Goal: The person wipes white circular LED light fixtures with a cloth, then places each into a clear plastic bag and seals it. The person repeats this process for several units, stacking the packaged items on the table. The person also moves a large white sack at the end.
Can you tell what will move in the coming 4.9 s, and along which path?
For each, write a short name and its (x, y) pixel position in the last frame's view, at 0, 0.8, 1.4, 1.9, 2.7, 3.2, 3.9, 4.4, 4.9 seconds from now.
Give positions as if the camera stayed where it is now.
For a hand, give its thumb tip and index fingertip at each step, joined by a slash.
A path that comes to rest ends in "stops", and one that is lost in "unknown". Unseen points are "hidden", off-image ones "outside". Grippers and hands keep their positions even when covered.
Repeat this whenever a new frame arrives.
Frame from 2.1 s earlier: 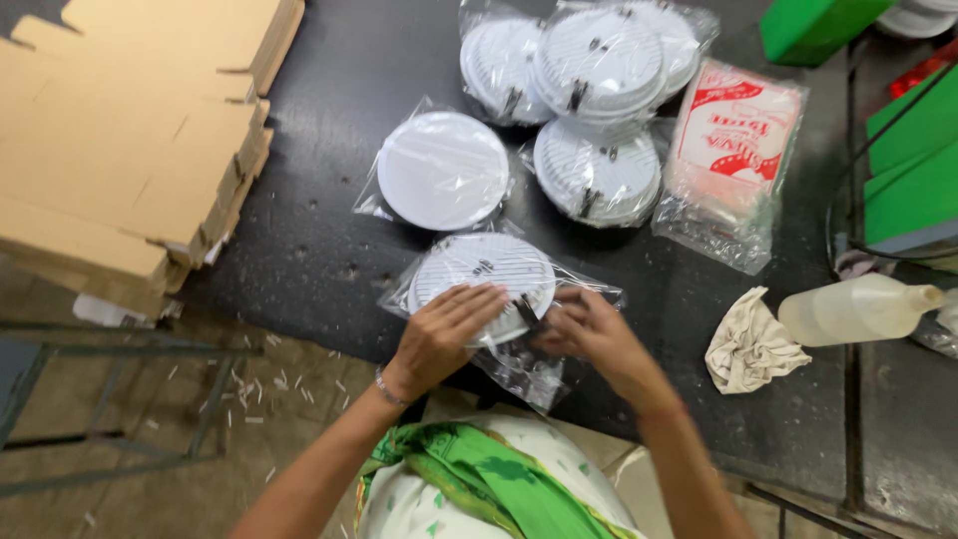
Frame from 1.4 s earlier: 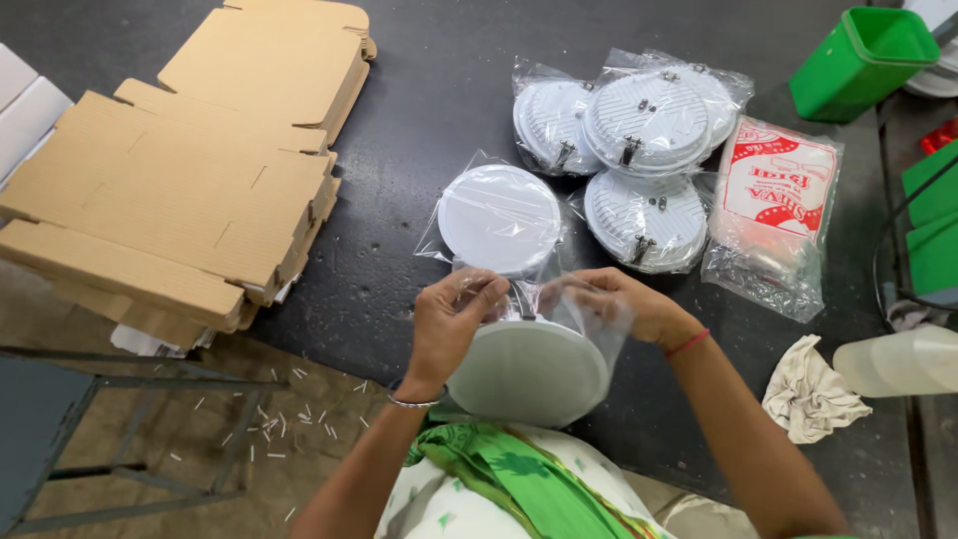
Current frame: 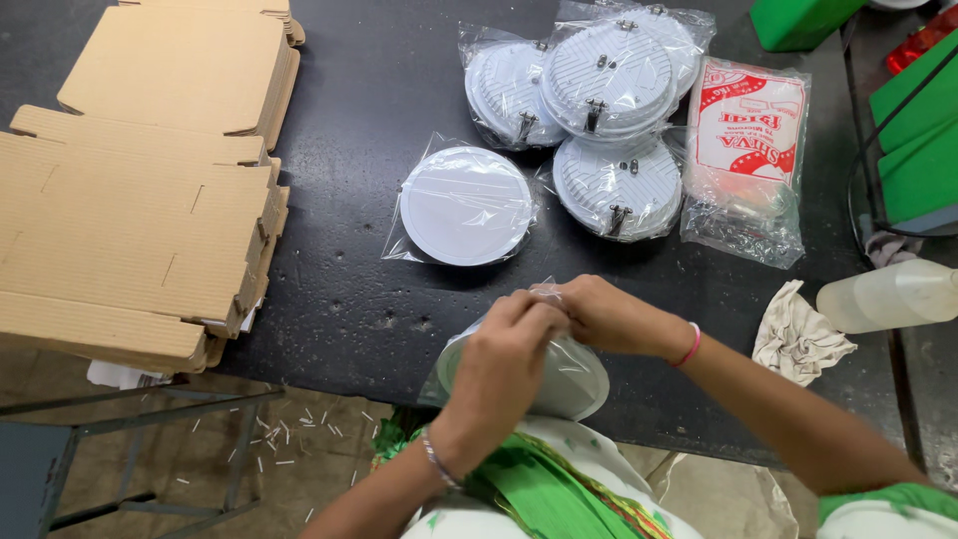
round white LED fixture in clear bag: (539, 374) (541, 372) (521, 300) (462, 201) (415, 126) (420, 146) hidden hidden hidden
large white sack with green print: (726, 502) (726, 502) (726, 502) (726, 502) (726, 502) (726, 502) (726, 502) (726, 502) outside
left hand: (559, 325)/(565, 309) (520, 357)/(539, 332) (377, 271)/(396, 266) (399, 275)/(415, 276) (388, 326)/(407, 331) (436, 310)/(441, 318) outside outside outside
right hand: (553, 332)/(539, 314) (554, 329)/(544, 321) (580, 292)/(554, 245) (507, 249)/(488, 233) (448, 182)/(432, 170) (499, 474)/(512, 461) outside outside outside

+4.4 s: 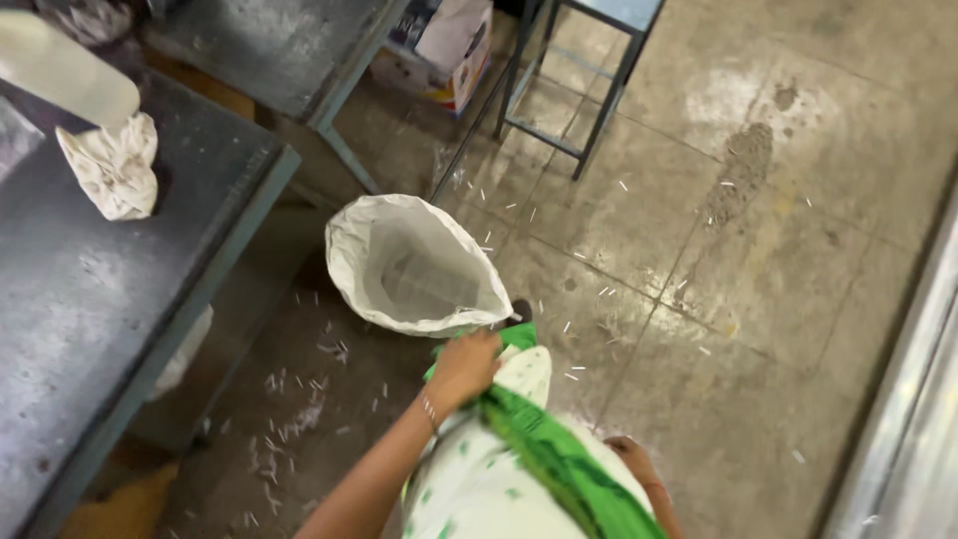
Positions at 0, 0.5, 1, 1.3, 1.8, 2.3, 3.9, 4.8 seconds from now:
large white sack with green print: (415, 266) (408, 277) (439, 351) (533, 435) outside outside outside hidden
left hand: (508, 362)/(500, 347) (497, 301)/(495, 303) (433, 416)/(434, 412) outside outside outside outside unknown
right hand: (595, 438)/(591, 430) (679, 329)/(674, 328) (626, 253)/(587, 202) (548, 338)/(471, 307) outside outside outside unknown

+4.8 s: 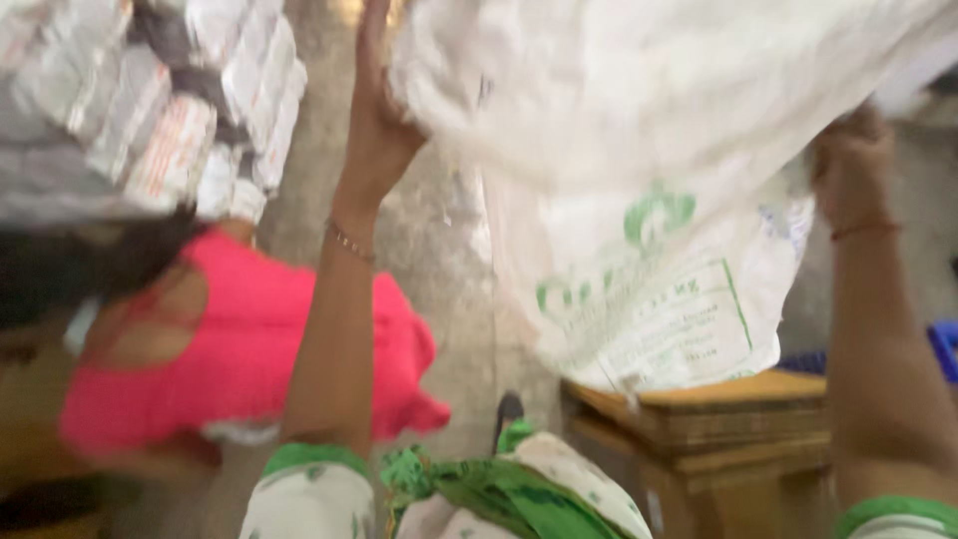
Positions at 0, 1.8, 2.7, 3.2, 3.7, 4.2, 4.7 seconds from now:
large white sack with green print: (644, 172) outside outside outside outside outside outside
left hand: (474, 129)/(401, 25) outside outside outside outside outside outside
right hand: (814, 127)/(822, 86) outside outside outside outside outside outside

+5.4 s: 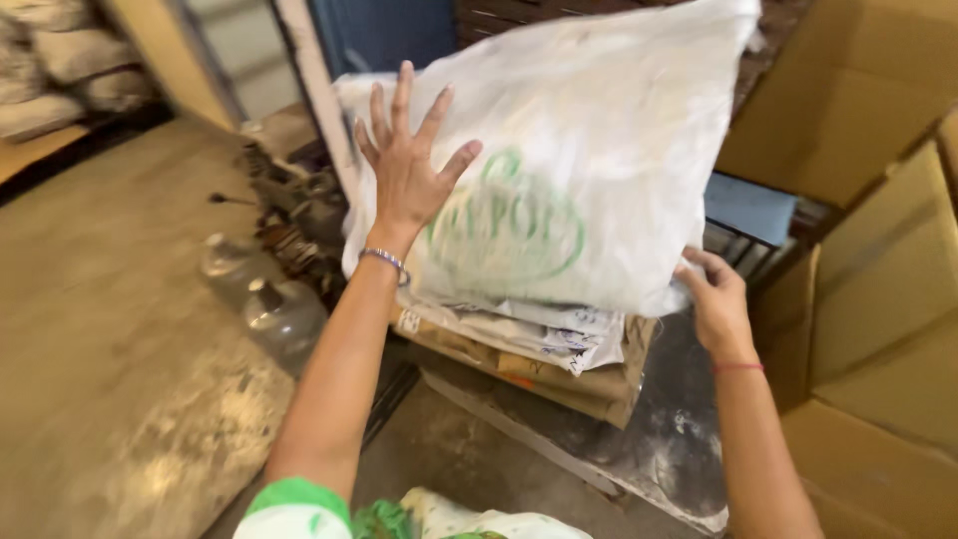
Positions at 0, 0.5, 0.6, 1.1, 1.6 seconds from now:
large white sack with green print: (546, 180) (540, 174) (527, 193) (507, 219) (496, 227)
left hand: (467, 148)/(435, 99) (525, 114)/(521, 79) (520, 119)/(520, 91) (515, 163)/(518, 131) (503, 187)/(510, 158)
right hand: (681, 263)/(687, 244) (609, 103)/(629, 64) (597, 143)/(614, 115) (580, 199)/(605, 193) (563, 236)/(586, 226)

